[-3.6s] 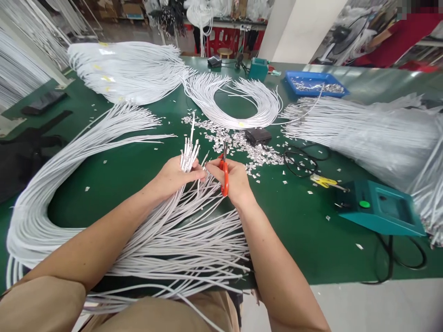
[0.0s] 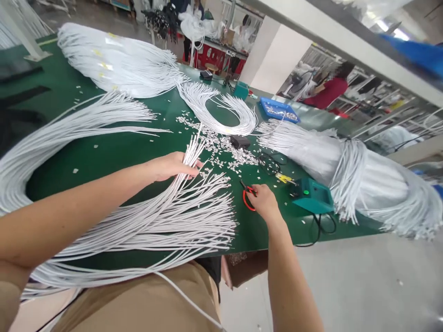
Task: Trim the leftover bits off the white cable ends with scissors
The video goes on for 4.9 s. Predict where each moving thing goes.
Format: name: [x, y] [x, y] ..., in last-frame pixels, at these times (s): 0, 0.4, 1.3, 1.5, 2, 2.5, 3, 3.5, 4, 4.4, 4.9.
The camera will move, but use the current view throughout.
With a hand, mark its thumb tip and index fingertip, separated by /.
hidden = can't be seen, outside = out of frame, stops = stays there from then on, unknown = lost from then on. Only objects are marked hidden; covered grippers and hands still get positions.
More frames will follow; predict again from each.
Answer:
red-handled scissors: [248, 196] [249, 194] [203, 144] [203, 146] [201, 162] [200, 165] [210, 161] [212, 159] [212, 160] [211, 157] [215, 160]
bunch of white cables: [188, 162] [178, 154] [173, 146] [175, 147] [173, 149] [175, 151] [174, 152] [178, 154] [178, 154] [180, 154] [183, 161]
left hand: [201, 174]/[202, 167] [191, 160]/[189, 155] [190, 152]/[184, 150] [192, 154]/[186, 151] [190, 156]/[185, 154] [192, 158]/[186, 154] [192, 160]/[185, 156] [196, 163]/[188, 158] [195, 162]/[186, 157] [197, 161]/[188, 156] [196, 170]/[192, 163]
right hand: [252, 190]/[251, 185] [256, 200]/[257, 199] [189, 144]/[189, 147] [189, 147]/[190, 151] [197, 163]/[205, 168] [196, 164]/[201, 170] [199, 158]/[201, 162] [200, 157]/[199, 157] [200, 156]/[199, 159] [207, 155]/[207, 160] [208, 158]/[205, 158]

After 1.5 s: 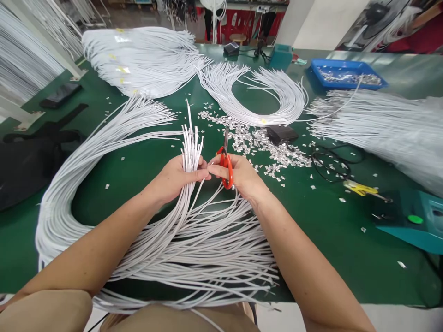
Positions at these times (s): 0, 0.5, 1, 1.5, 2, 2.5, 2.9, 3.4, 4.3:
red-handled scissors: [226, 163] [225, 178] [225, 180] [238, 177] [241, 179] [240, 180] [239, 172] [244, 175] [238, 178]
bunch of white cables: [190, 165] [189, 165] [191, 168] [191, 169] [195, 171] [195, 172] [197, 173] [203, 177] [202, 176]
left hand: [212, 173]/[205, 168] [211, 173]/[205, 169] [213, 176]/[205, 170] [214, 177]/[205, 171] [218, 181]/[208, 174] [218, 181]/[206, 172] [219, 181]/[209, 172] [220, 188]/[215, 178] [219, 186]/[212, 178]
right hand: [206, 166]/[209, 168] [221, 178]/[232, 184] [220, 178]/[226, 185] [223, 174]/[225, 178] [222, 176]/[221, 176] [223, 174]/[222, 177] [233, 168]/[233, 174] [236, 171]/[231, 170] [229, 176]/[226, 178]

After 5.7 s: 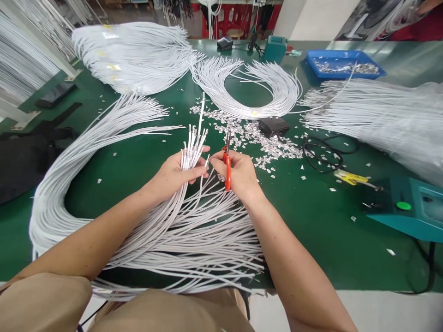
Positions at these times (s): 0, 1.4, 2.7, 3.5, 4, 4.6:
bunch of white cables: [188, 164] [179, 159] [183, 163] stops
left hand: [208, 168]/[207, 151] [201, 161]/[196, 149] [205, 164]/[197, 150] [205, 163]/[201, 152] [206, 168]/[203, 154] [205, 165]/[203, 159]
right hand: [212, 160]/[211, 165] [210, 162]/[222, 172] [211, 159]/[211, 162] [207, 159]/[206, 159] [207, 159]/[205, 161] [218, 155]/[218, 162]

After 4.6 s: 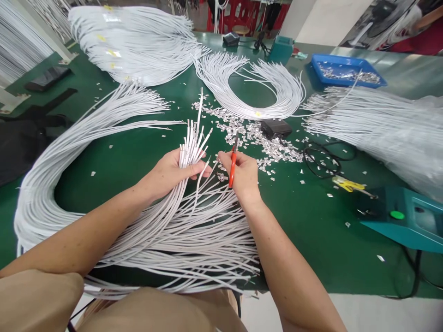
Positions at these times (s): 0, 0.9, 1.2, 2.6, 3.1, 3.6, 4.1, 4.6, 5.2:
red-handled scissors: [233, 164] [231, 165] [226, 166] [232, 165] [233, 164] [231, 164] [211, 173] [215, 173] [218, 170]
bunch of white cables: [186, 161] [187, 162] [187, 160] [188, 163] [185, 161] [187, 161] [184, 157] [180, 154] [185, 163]
left hand: [207, 164]/[205, 157] [209, 169]/[202, 168] [207, 164]/[204, 159] [209, 166]/[206, 162] [206, 166]/[199, 157] [207, 165]/[201, 158] [202, 160]/[199, 155] [197, 159]/[192, 150] [200, 176]/[198, 154]
right hand: [221, 155]/[220, 162] [208, 158]/[208, 162] [210, 162]/[208, 164] [214, 157]/[210, 157] [214, 154]/[211, 157] [218, 156]/[217, 160] [194, 169]/[204, 176] [204, 164]/[203, 172] [200, 168]/[199, 172]

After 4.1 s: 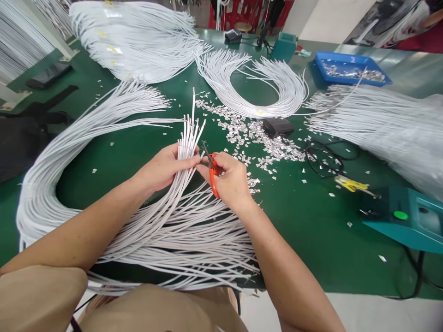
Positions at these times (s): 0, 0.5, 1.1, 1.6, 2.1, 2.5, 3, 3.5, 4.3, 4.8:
red-handled scissors: [213, 172] [216, 171] [219, 169] [227, 165] [221, 168] [213, 174] [211, 175] [224, 166] [245, 156] [227, 165]
bunch of white cables: [186, 155] [181, 152] [186, 161] [182, 160] [184, 161] [176, 157] [175, 157] [181, 162] stops
left hand: [204, 158]/[200, 153] [198, 157]/[193, 148] [201, 174]/[199, 152] [201, 172]/[196, 153] [200, 173]/[199, 154] [196, 169]/[190, 152] [196, 168]/[189, 154] [202, 174]/[192, 158] [201, 169]/[199, 166] [206, 172]/[196, 164]
right hand: [195, 167]/[205, 174] [205, 161]/[205, 170] [201, 166]/[201, 170] [207, 157]/[208, 163] [199, 161]/[201, 169] [201, 171]/[208, 180] [203, 174]/[213, 183] [204, 158]/[203, 160] [232, 147]/[229, 150] [207, 159]/[204, 160]

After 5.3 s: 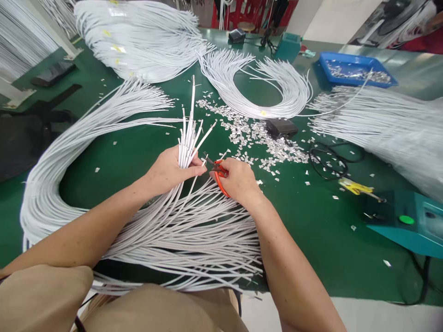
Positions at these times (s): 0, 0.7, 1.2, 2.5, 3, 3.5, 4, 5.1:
red-handled scissors: [219, 172] [220, 174] [219, 173] [228, 167] [214, 171] [214, 171] [228, 167] [218, 168]
left hand: [205, 169]/[196, 165] [206, 165]/[197, 161] [204, 165]/[195, 162] [205, 165]/[199, 159] [203, 161]/[199, 155] [204, 161]/[195, 155] [208, 168]/[199, 162] [206, 162]/[206, 154]
right hand: [215, 173]/[221, 180] [216, 173]/[223, 180] [216, 172]/[223, 180] [211, 160]/[208, 162] [209, 170]/[215, 178] [210, 170]/[216, 177] [210, 162]/[209, 164] [220, 165]/[220, 172]

